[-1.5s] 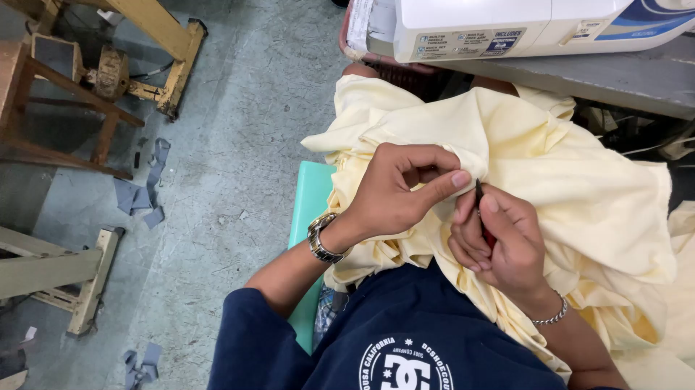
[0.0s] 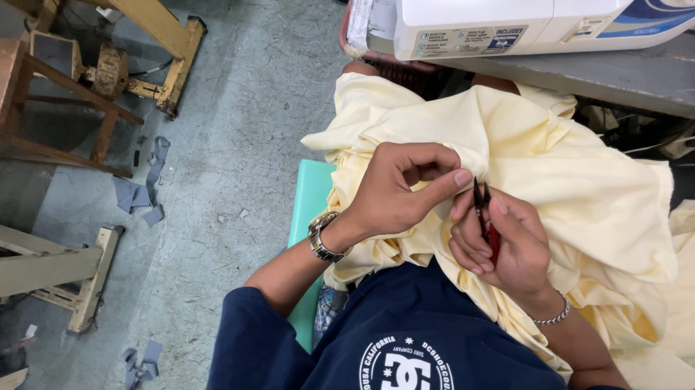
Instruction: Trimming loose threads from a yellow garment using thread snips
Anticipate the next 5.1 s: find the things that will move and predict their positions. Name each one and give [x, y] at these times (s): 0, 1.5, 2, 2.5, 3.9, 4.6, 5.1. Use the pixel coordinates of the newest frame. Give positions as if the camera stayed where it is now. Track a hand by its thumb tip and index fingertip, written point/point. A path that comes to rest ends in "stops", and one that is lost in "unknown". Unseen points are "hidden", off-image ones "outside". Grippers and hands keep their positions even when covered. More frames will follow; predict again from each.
red-handled thread snips: [486, 220] [487, 223] [484, 220] [484, 217] [484, 217] [475, 209] [485, 220]
left hand: [471, 179]/[470, 187] [471, 179]/[457, 189] [463, 169]/[458, 188] [469, 174]/[465, 192] [463, 176]/[461, 189] [456, 183]/[459, 192] [463, 177]/[465, 179]
right hand: [496, 199]/[450, 214] [497, 204]/[451, 218] [494, 203]/[447, 215] [492, 200]/[447, 212] [491, 203]/[449, 214] [476, 195]/[453, 222] [495, 202]/[450, 219]

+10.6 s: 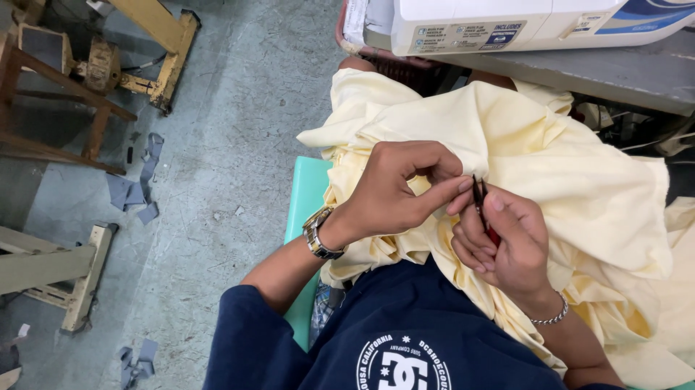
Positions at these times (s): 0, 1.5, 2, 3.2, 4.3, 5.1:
red-handled thread snips: [484, 214] [470, 213] [471, 214] [466, 215] stops
left hand: [469, 180]/[463, 185] [450, 173]/[443, 185] [451, 174]/[444, 186] [448, 176]/[439, 190] [443, 171]/[441, 186] [446, 175]/[452, 182]
right hand: [491, 196]/[450, 207] [480, 198]/[428, 209] [481, 199]/[431, 210] [471, 196]/[429, 209] [478, 199]/[428, 211] [471, 193]/[431, 209]

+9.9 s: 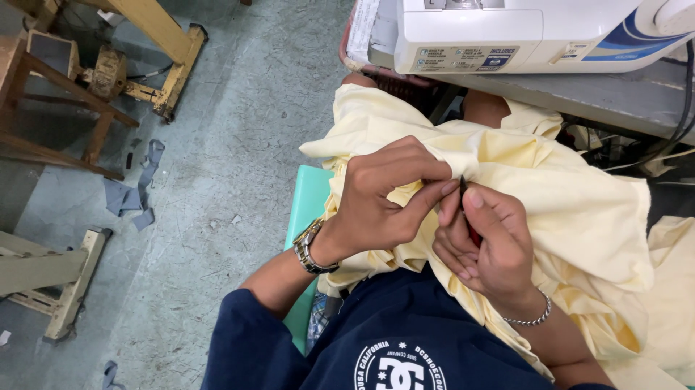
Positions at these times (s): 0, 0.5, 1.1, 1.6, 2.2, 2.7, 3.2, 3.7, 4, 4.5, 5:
red-handled thread snips: [468, 211] [467, 212] [466, 211] [463, 207] [474, 214] [469, 227] [469, 224] [474, 222] [471, 221] stops
left hand: [454, 176]/[457, 183] [449, 176]/[447, 181] [448, 174]/[449, 180] [449, 172]/[453, 182] [450, 169]/[449, 174] [445, 175]/[439, 180] [448, 182]/[446, 182] [455, 181]/[451, 183] stops
right hand: [472, 195]/[439, 220] [475, 195]/[435, 218] [472, 193]/[434, 216] [465, 189]/[434, 214] [482, 201]/[439, 214] [479, 218]/[432, 227] [480, 213]/[426, 218] [484, 210]/[435, 219] [481, 209]/[438, 221] [474, 201]/[448, 224] [480, 203]/[444, 219]

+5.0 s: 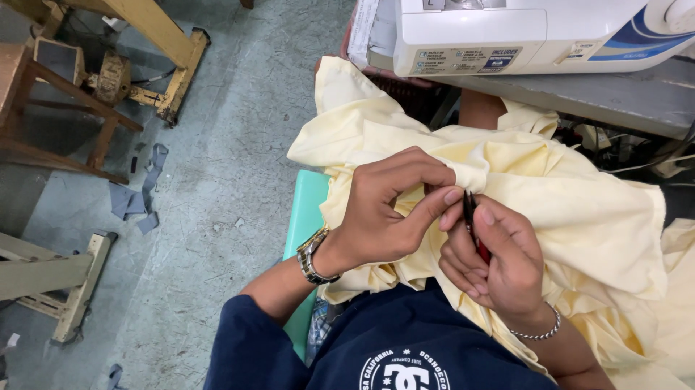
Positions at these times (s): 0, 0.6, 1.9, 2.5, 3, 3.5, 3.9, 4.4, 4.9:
right hand: [482, 212]/[445, 228] [479, 212]/[443, 227] [471, 205]/[443, 227] [477, 206]/[447, 224] stops

